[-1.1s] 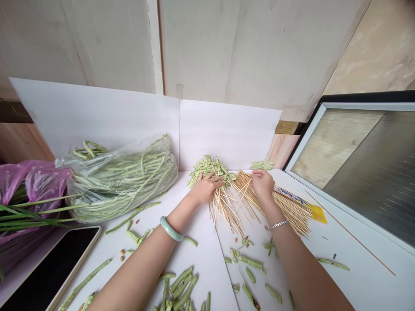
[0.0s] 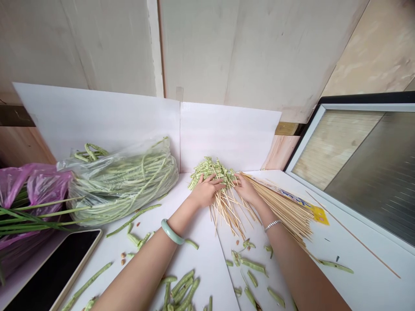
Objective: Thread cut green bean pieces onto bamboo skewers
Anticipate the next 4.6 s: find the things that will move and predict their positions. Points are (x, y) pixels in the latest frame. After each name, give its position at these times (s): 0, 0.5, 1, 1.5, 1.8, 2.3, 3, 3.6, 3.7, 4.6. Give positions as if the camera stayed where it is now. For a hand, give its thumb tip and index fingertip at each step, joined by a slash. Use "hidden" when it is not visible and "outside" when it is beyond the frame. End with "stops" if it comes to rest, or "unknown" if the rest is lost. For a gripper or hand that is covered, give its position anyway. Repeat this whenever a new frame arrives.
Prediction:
bare bamboo skewer: hidden hidden hidden hidden hidden hidden hidden (304, 152) (301, 152) (263, 160)
right hand: (230, 181)/(230, 177) (239, 184)/(241, 180) (253, 189)/(255, 186) (262, 194)/(266, 192) (262, 195)/(266, 193) (259, 193)/(263, 191) unknown

